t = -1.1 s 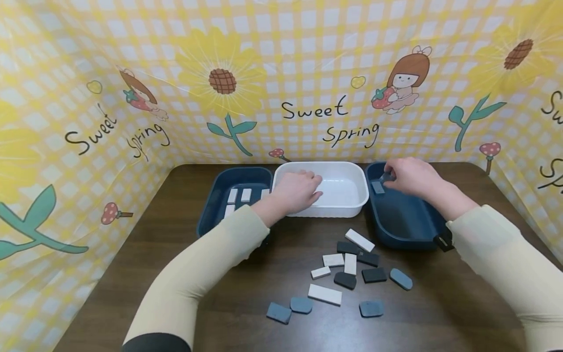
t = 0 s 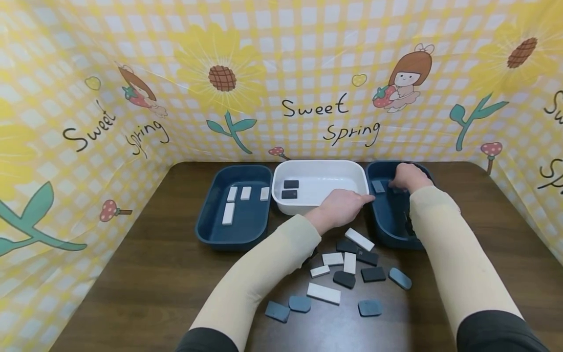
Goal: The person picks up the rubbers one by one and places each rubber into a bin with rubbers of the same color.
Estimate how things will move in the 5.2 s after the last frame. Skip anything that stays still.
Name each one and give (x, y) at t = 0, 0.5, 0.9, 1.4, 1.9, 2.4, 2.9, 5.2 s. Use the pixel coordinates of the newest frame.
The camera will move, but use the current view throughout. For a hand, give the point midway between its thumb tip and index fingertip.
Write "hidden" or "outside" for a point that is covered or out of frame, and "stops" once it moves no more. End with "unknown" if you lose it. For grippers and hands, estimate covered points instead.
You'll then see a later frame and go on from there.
right hand: (381, 186) (381, 180) (393, 165) (396, 207) (385, 272) (383, 282) (383, 279) unknown

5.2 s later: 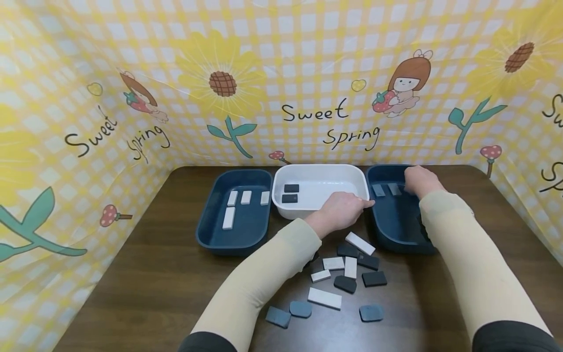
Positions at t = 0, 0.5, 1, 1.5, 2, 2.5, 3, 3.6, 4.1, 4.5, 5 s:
long white rubber: (360, 243) (360, 243) (360, 243) (360, 243) (360, 243) (360, 243) (360, 243) (355, 242) (354, 242) (348, 237) (328, 227)
left hand: (358, 206) (358, 206) (358, 207) (357, 210) (332, 211) (284, 221) (248, 236) (237, 248) (237, 248) (237, 248) (233, 231)

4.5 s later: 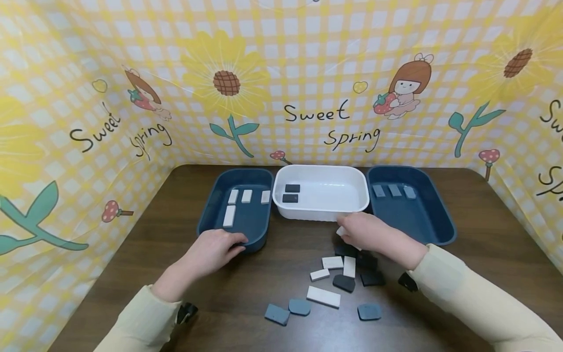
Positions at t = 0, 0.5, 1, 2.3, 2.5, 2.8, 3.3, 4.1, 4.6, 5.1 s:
long white rubber: (347, 237) (328, 226) (279, 211) (249, 220) (246, 222) (246, 221) (244, 219) (244, 217) stops
left hand: (237, 246) (234, 229) (201, 199) (200, 205) stops
right hand: (331, 234) (306, 218) (261, 202) (234, 218) (233, 218) (237, 224) (235, 221) (234, 217) (235, 206) (255, 233)

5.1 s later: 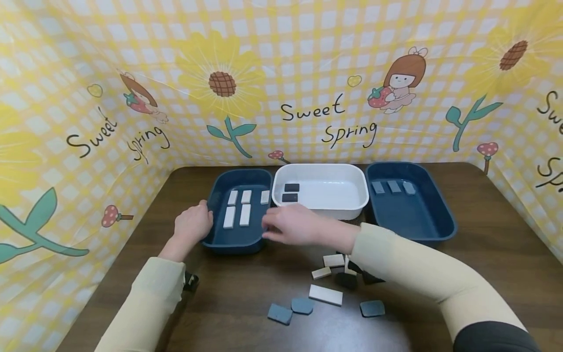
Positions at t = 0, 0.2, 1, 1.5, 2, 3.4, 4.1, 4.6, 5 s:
rectangular blue-grey rubber: (280, 314) (280, 314) (280, 315) (279, 306) (314, 254) (390, 193) (384, 204) stops
left hand: (199, 206) (199, 207) (199, 206) (200, 206) (200, 207) (332, 209) (355, 206) stops
right hand: (255, 234) (260, 260) (269, 309) (269, 301) (303, 255) (376, 195) (372, 205) (373, 205) (382, 197)

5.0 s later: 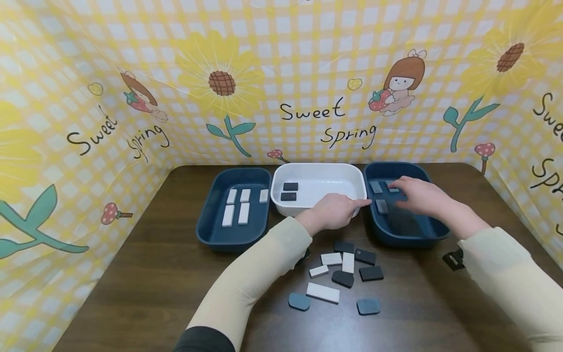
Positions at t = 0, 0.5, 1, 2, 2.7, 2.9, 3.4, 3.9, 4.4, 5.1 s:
rounded blue-grey rubber: (299, 302) (299, 302) (299, 302) (299, 304) (304, 304) (309, 304) (338, 285) (379, 254) (403, 206) (400, 204)
right hand: (380, 197) (372, 233) (324, 290) (288, 300) (294, 300) (296, 300) (326, 284) (367, 256) (389, 210) (386, 204)

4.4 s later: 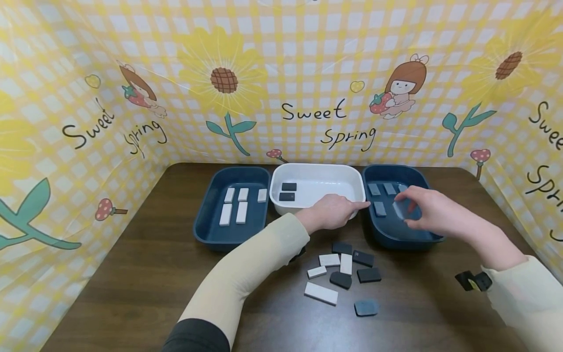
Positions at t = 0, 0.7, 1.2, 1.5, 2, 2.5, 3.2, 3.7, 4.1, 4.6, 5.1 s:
left hand: (351, 208) (351, 209) (351, 209) (351, 209) (351, 209) (348, 208) (273, 205) (270, 208) stops
right hand: (387, 213) (384, 207) (382, 208) (381, 207) (384, 196) (371, 196) (345, 214) (336, 226) (330, 241) (327, 247) (327, 247)

